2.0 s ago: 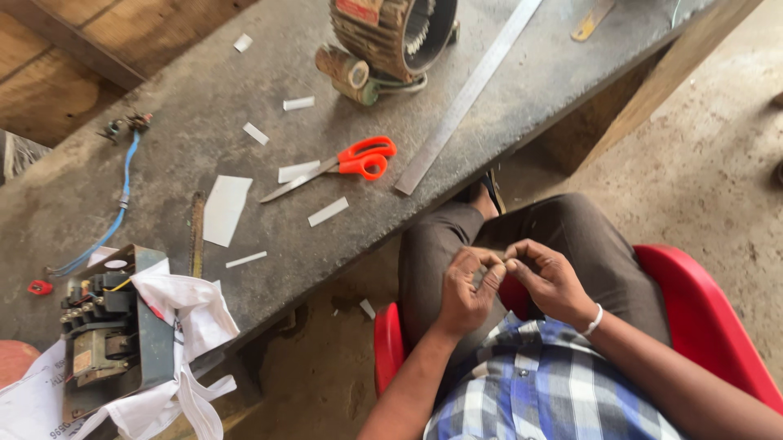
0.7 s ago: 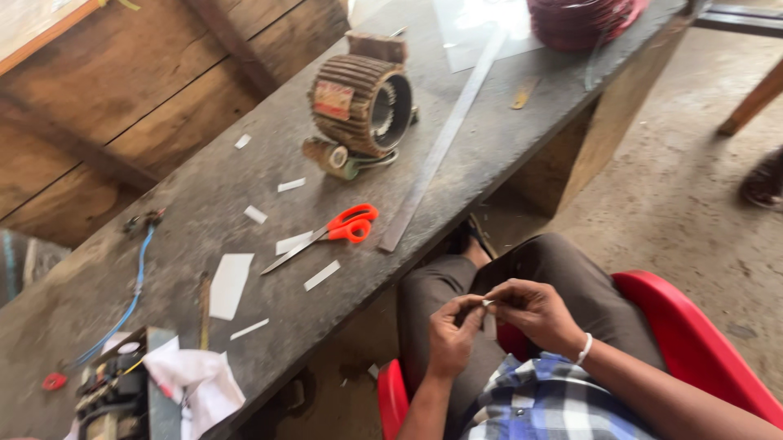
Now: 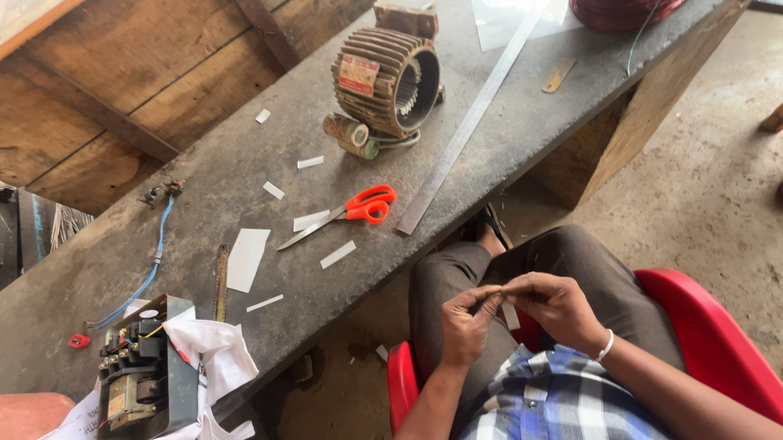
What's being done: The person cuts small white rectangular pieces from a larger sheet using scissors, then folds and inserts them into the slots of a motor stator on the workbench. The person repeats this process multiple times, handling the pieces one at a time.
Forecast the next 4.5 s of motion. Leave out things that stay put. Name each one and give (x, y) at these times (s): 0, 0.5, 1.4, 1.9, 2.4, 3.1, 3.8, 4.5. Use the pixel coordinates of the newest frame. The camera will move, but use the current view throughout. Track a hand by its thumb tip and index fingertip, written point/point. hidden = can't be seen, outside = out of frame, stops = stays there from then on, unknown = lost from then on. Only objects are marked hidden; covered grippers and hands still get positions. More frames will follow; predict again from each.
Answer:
long steel ruler: (473, 116) (473, 116) (473, 116) (473, 116) (473, 116) (458, 105) (438, 114) (464, 110)
small folded white paper strip: (509, 313) (510, 315) (508, 310) (506, 295) (486, 286) (397, 236) (400, 230) (396, 230)
left hand: (500, 297)/(502, 288) (502, 300)/(499, 290) (504, 303)/(503, 298) (503, 301)/(501, 299) (483, 292)/(479, 289) (410, 250)/(399, 237) (413, 254)/(406, 227) (409, 251)/(391, 233)
right hand: (511, 302)/(504, 292) (511, 302)/(509, 293) (512, 300)/(513, 295) (514, 301)/(513, 297) (493, 289)/(491, 285) (422, 218)/(404, 200) (405, 220)/(390, 215) (417, 227)/(398, 224)

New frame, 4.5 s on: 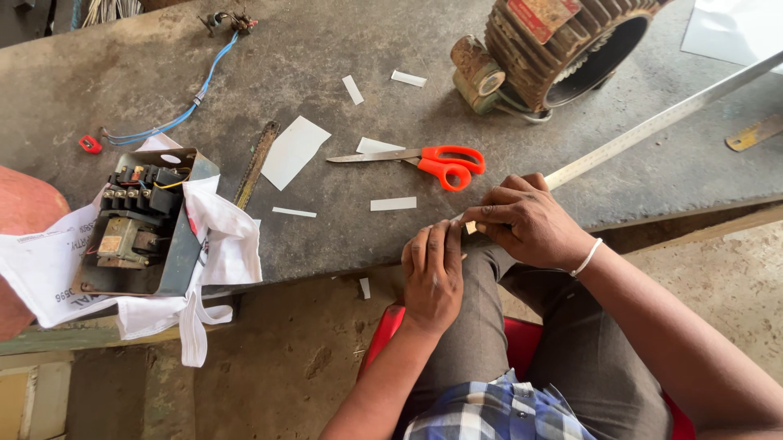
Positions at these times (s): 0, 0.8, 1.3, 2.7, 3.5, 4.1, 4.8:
long steel ruler: (630, 138) (627, 145) (609, 135) (637, 132) (611, 137) stops
small folded white paper strip: (459, 220) (454, 218) (453, 216) (442, 250) (529, 306) (535, 311) (534, 310)
left hand: (459, 249)/(452, 221) (489, 259)/(459, 219) (465, 252)/(461, 219) (450, 262)/(455, 245) (530, 308)/(527, 302) (530, 317)/(527, 311) (528, 305)/(531, 298)
right hand: (483, 230)/(465, 217) (487, 214)/(479, 203) (466, 212)/(453, 200) (476, 227)/(464, 200) (534, 310)/(526, 304) (537, 312)/(527, 314) (529, 318)/(531, 297)

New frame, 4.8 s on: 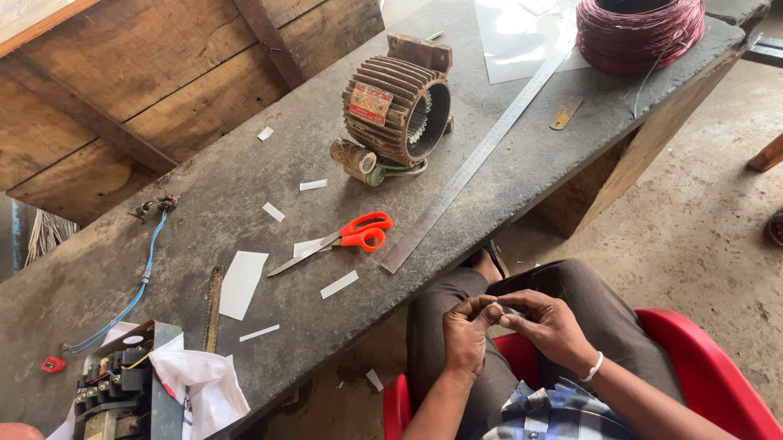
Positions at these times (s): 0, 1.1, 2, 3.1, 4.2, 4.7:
small folded white paper strip: (505, 309) (506, 311) (432, 116) hidden hidden hidden
left hand: (498, 307)/(498, 301) (504, 308)/(502, 303) (482, 281)/(481, 280) (490, 290)/(491, 290) stops
right hand: (504, 318)/(498, 300) (506, 317)/(503, 304) (430, 115)/(432, 108) (427, 116)/(421, 112) (420, 113)/(419, 113) (420, 113)/(421, 113)

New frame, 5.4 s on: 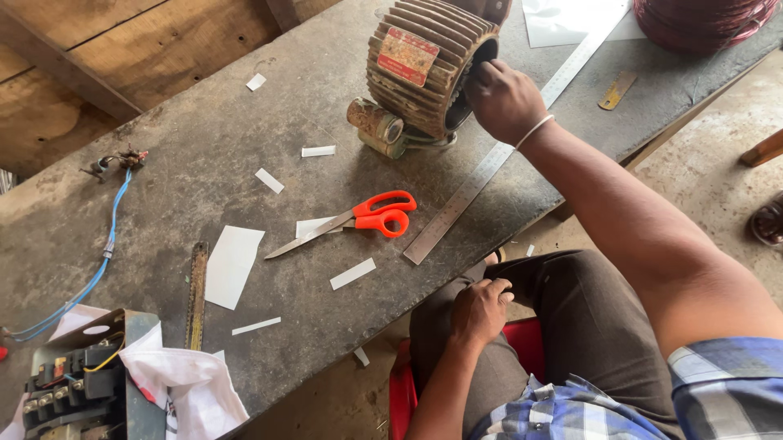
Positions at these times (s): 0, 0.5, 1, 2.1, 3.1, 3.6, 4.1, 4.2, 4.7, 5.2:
narrow white paper strip: (352, 274) (352, 274) (352, 274) (354, 272) (521, 297) hidden hidden hidden hidden hidden
wide white rectangular paper piece: hidden hidden hidden hidden hidden hidden hidden hidden (496, 104) (391, 263)
left hand: (511, 292)/(508, 284) (510, 296)/(507, 287) (509, 306)/(506, 292) (510, 293)/(509, 278) (529, 296)/(534, 290) (500, 287)/(504, 284) (480, 280)/(481, 277) (481, 285)/(482, 281) (505, 285)/(507, 277) (500, 267)/(481, 245)
right hand: (457, 80)/(462, 83) (461, 81)/(467, 83) (467, 83)/(461, 67) (381, 308)/(355, 257) (537, 308)/(540, 289) (627, 54)/(643, 30) unknown

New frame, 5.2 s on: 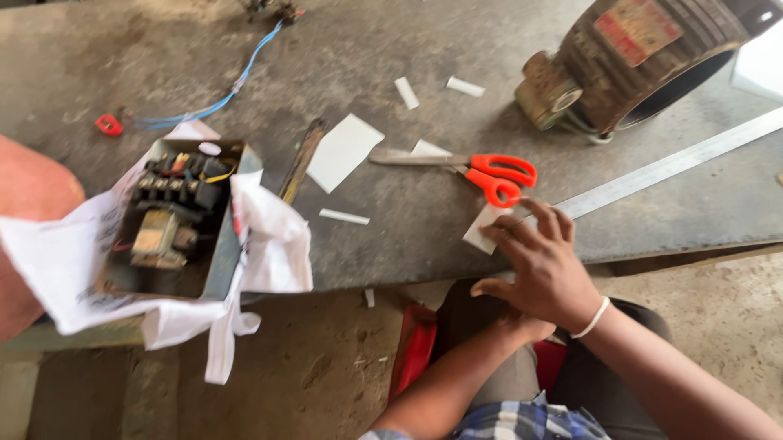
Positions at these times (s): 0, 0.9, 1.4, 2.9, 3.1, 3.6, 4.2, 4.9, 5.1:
orange-handled scissors: (465, 164) (465, 164) (465, 164) (465, 164) (465, 164) (465, 164) (448, 167) (577, 376) (578, 366)
narrow white paper strip: hidden (566, 322) (571, 342) (571, 344) hidden hidden hidden hidden hidden
wide white rectangular paper piece: (487, 227) (611, 343) (590, 342) (586, 334) (586, 336) (577, 325) (570, 313) (561, 296) (561, 298)
left hand: (567, 284)/(560, 255) (561, 316)/(563, 307) (573, 333)/(573, 328) (581, 333)/(577, 317) (584, 338)/(580, 314) (586, 336)/(586, 312) (563, 300)/(557, 283) (572, 304)/(565, 287) (574, 306)/(568, 290)
right hand: (481, 282)/(487, 232) (625, 357)/(629, 340) (612, 361)/(618, 349) (595, 351)/(592, 338) (596, 352)/(593, 339) (646, 310)/(658, 290) (467, 188)/(466, 181) (571, 412)/(560, 404) (570, 404)/(559, 391)

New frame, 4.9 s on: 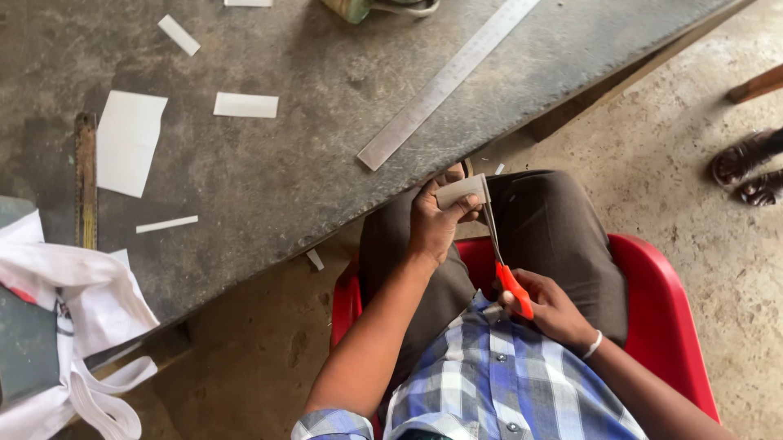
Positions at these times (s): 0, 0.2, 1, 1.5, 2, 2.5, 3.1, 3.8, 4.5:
orange-handled scissors: (500, 263) (497, 254) (499, 253) (503, 253) (563, 231) (559, 233) (575, 228) (593, 295) (555, 294)
wide white rectangular paper piece: (462, 192) (464, 194) (467, 196) (473, 201) (502, 232) (516, 243) (530, 229) (514, 209) (523, 223)
left hand: (474, 196)/(465, 181) (477, 197)/(469, 182) (481, 201)/(473, 186) (486, 206)/(480, 190) (509, 241)/(509, 209) (519, 255)/(521, 224) (522, 233)/(521, 234) (503, 215)/(503, 215) (511, 227)/(513, 226)
right hand: (504, 297)/(497, 291) (501, 290)/(493, 281) (505, 289)/(495, 283) (505, 287)/(497, 281) (531, 268)/(532, 253) (530, 262)/(536, 248) (540, 253)/(545, 240) (598, 326)/(585, 320) (564, 330)/(560, 326)

